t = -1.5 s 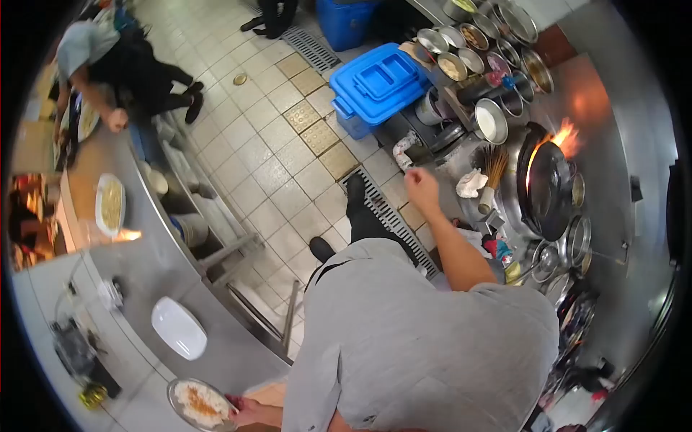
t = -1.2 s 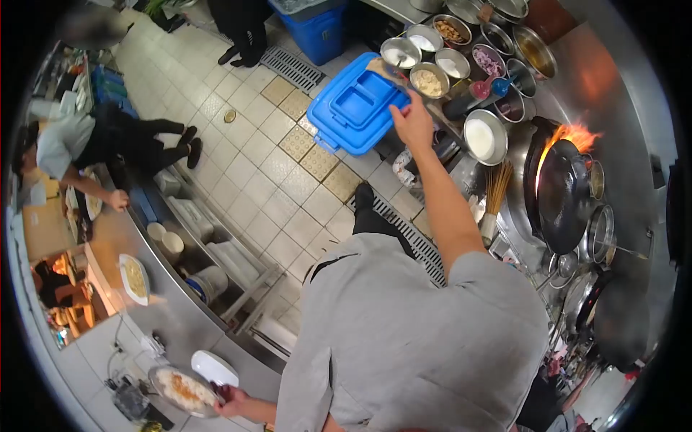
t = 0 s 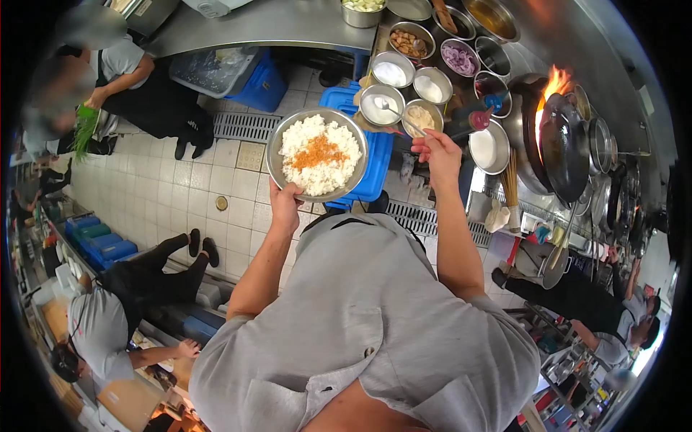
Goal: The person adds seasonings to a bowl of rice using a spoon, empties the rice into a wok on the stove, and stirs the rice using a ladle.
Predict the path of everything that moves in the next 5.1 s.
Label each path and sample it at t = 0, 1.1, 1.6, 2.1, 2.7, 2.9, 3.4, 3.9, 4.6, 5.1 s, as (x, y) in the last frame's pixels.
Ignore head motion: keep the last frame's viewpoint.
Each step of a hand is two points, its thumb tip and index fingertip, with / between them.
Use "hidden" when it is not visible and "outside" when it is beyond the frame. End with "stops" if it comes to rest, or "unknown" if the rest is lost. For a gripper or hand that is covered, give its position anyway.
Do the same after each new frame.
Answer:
steel rice bowl: (317, 154) (336, 165) (340, 167) (346, 163) (352, 158) (356, 151) (339, 157) (333, 150) (339, 148) (344, 138)
small metal spoon: (402, 117) (438, 134) (437, 133) (442, 136) (445, 139) (439, 131) (405, 76) (415, 88) (416, 88) (406, 141)
seasoned white rice: (319, 154) (338, 165) (342, 167) (348, 164) (354, 158) (359, 152) (341, 157) (336, 151) (342, 149) (347, 139)
left hand: (297, 188)/(288, 168) (316, 200)/(304, 177) (318, 201)/(308, 178) (324, 197)/(312, 173) (331, 191)/(317, 165) (333, 184)/(322, 159) (317, 194)/(303, 167) (313, 185)/(301, 162) (319, 183)/(306, 159) (324, 174)/(313, 155)
right hand: (429, 136)/(423, 131) (457, 149)/(452, 145) (448, 147)/(447, 142) (459, 154)/(456, 148) (466, 159)/(462, 152) (453, 146)/(449, 138) (418, 85)/(416, 81) (436, 104)/(431, 99) (437, 106)/(432, 102) (444, 161)/(436, 154)

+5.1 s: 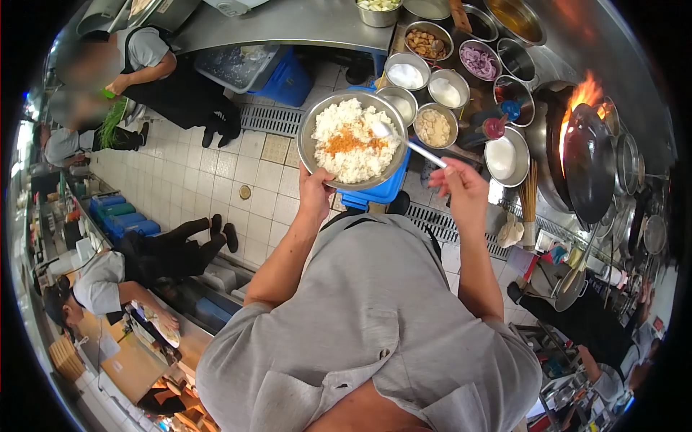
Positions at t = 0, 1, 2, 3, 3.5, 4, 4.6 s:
steel rice bowl: (353, 139) (344, 154) (372, 168) (384, 366) (370, 375) (390, 417) (392, 424)
small metal spoon: (411, 146) (420, 77) (421, 116) hidden hidden hidden hidden
seasoned white rice: (355, 140) (348, 156) (373, 170) (385, 365) (371, 373) (390, 415) (392, 424)
left hand: (329, 174)/(321, 154) (321, 191)/(310, 167) (333, 204)/(330, 183) (378, 354)/(366, 339) (378, 369)/(370, 362) (390, 408)/(387, 402) (446, 358)/(438, 347)
right hand: (449, 168)/(442, 160) (435, 90)/(434, 85) (424, 130)/(431, 118) (486, 288)/(486, 285) (499, 265)/(497, 265) (506, 284)/(507, 285) (514, 314)/(514, 317)

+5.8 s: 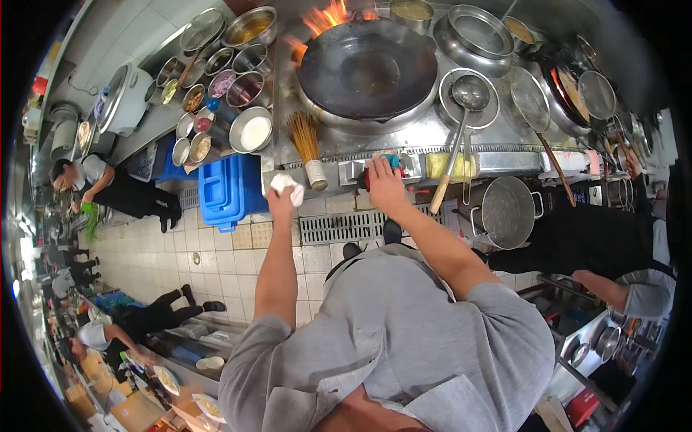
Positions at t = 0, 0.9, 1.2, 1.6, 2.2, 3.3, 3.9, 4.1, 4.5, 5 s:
white cloth: (288, 188) (358, 123) (370, 121) (363, 121) (412, 223) (298, 277) (308, 297) (301, 292) (292, 292) (299, 301)
long metal ladle: (458, 138) (464, 135) (481, 127) (469, 117) (494, 150) (416, 104) (390, 73) (418, 84) (410, 122) (413, 79)
left hand: (289, 189)/(281, 185) (352, 104)/(366, 113) (371, 107)/(374, 108) (363, 109)/(367, 110) (416, 227)/(415, 208) (307, 279)/(296, 280) (315, 299)/(308, 301) (308, 296)/(302, 298) (299, 295)/(294, 297) (302, 299)/(300, 301)
right hand: (374, 187)/(374, 167) (462, 171)/(453, 164) (477, 185)/(474, 174) (484, 187)/(477, 170) (483, 203)/(482, 190) (423, 149)/(422, 145) (387, 104)/(389, 102) (414, 130)/(416, 130) (410, 182)/(413, 180) (420, 135)/(424, 125)

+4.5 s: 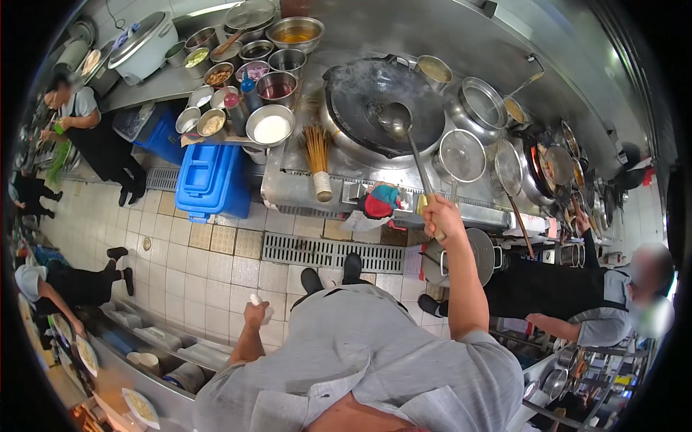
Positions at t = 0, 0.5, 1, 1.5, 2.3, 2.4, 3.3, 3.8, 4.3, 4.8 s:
white cloth: (255, 300) (263, 310) (262, 299) (292, 286) (362, 194) (367, 175) (367, 146) (350, 114) (284, 45) (249, 22)
long metal ladle: (417, 162) (423, 129) (474, 198) (478, 216) (485, 220) (483, 218) (472, 206) (490, 208) (494, 210) (487, 191)
black wok: (385, 107) (385, 107) (385, 107) (385, 107) (385, 107) (385, 107) (383, 107) (367, 88) (284, 29) (260, 18)
left hand: (266, 303)/(259, 305) (270, 308)/(265, 310) (273, 302)/(266, 302) (298, 278)/(296, 277) (354, 173)/(369, 183) (358, 156)/(374, 165) (369, 133)/(371, 135) (351, 99)/(354, 102) (283, 35)/(288, 34) (252, 13)/(251, 12)
right hand: (426, 205)/(428, 204) (430, 173)/(433, 167) (461, 253)/(469, 242) (461, 265)/(466, 258) (459, 273)/(461, 269) (455, 272)/(457, 268) (427, 260)/(432, 254) (451, 257)/(456, 250) (452, 253)/(458, 247) (439, 230)/(446, 226)

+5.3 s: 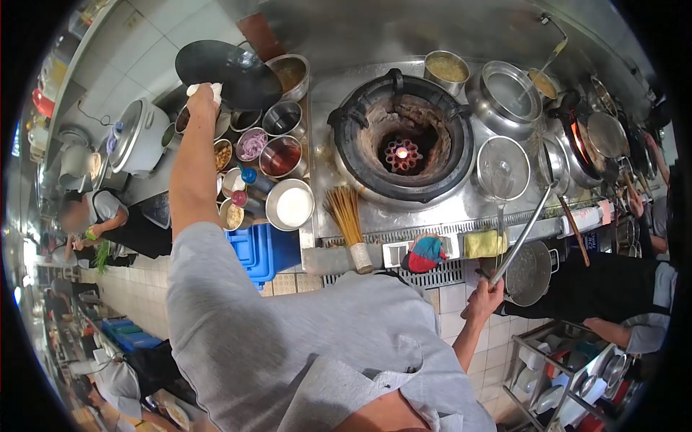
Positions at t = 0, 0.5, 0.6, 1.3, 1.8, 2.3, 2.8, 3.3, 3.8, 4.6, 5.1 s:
white cloth: (209, 93) (226, 111) (241, 116) (389, 199) (411, 211) (383, 252) (367, 254) (363, 253) (365, 254) (365, 261) (365, 261)
long metal ladle: (533, 219) (531, 218) (531, 212) (548, 194) (455, 146) (270, 105) (271, 92) (424, 148) (453, 157) (457, 220) (436, 236)
black wok: (228, 75) (246, 84) (259, 82) (411, 140) (407, 145) (408, 137) stops
bamboo wok brush: (349, 228) (349, 228) (349, 228) (349, 228) (349, 228) (339, 223) (338, 222) (328, 229) stops
left hand: (208, 86)/(205, 87) (220, 100)/(223, 94) (234, 106)/(237, 101) (393, 189)/(396, 191) (413, 204)/(413, 203) (381, 256)/(367, 245) (359, 263)/(348, 254) (367, 258)/(352, 247) (381, 264)/(355, 254) outside/(328, 431) outside
right hand: (483, 280)/(491, 271) (485, 281)/(491, 272) (491, 278)/(497, 268) (530, 272)/(532, 257) (466, 224)/(464, 206) (276, 121)/(280, 123) (281, 100)/(282, 101) (463, 188)/(447, 184) (469, 193)/(464, 189) (452, 250)/(448, 249) (432, 258)/(443, 265)

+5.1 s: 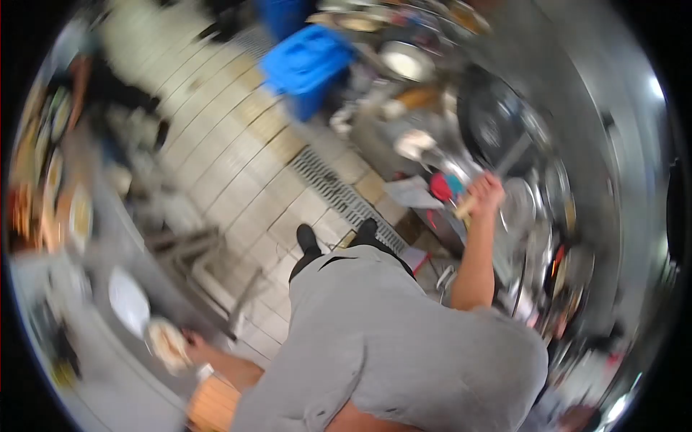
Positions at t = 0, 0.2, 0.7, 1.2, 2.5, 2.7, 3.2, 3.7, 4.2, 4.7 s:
steel rice bowl: (170, 346) (169, 346) (451, 118) (521, 121) (380, 108) (241, 312) (208, 327) (234, 334) hidden hidden
white cloth: (414, 144) (414, 144) (414, 144) (414, 144) (414, 144) (414, 144) (414, 144) (414, 144) (418, 141) (476, 150)
long metal ladle: (509, 160) (528, 171) (541, 163) (531, 162) (535, 177) (513, 168) (515, 162) (526, 166) (527, 155) (531, 160)
seasoned white rice: (169, 345) (167, 343) (432, 118) (523, 124) (522, 133) (514, 130) (506, 127) (518, 127) (520, 132) (525, 130)
left hand: (186, 331)/(180, 331) (186, 337)/(178, 331) (388, 155)/(381, 139) (495, 124)/(491, 110) (291, 159)/(295, 152) (224, 309)/(221, 317) (191, 316)/(194, 317) (341, 189)/(329, 171) (425, 147)/(421, 129) (485, 132)/(482, 146)
right hand: (488, 173)/(492, 184) (504, 189)/(505, 188) (531, 210)/(531, 202) (528, 199)/(531, 191) (527, 207)/(526, 200) (510, 199)/(515, 191) (510, 186)/(512, 182) (519, 194)/(524, 188) (523, 177)/(525, 171) (520, 189)/(524, 183)

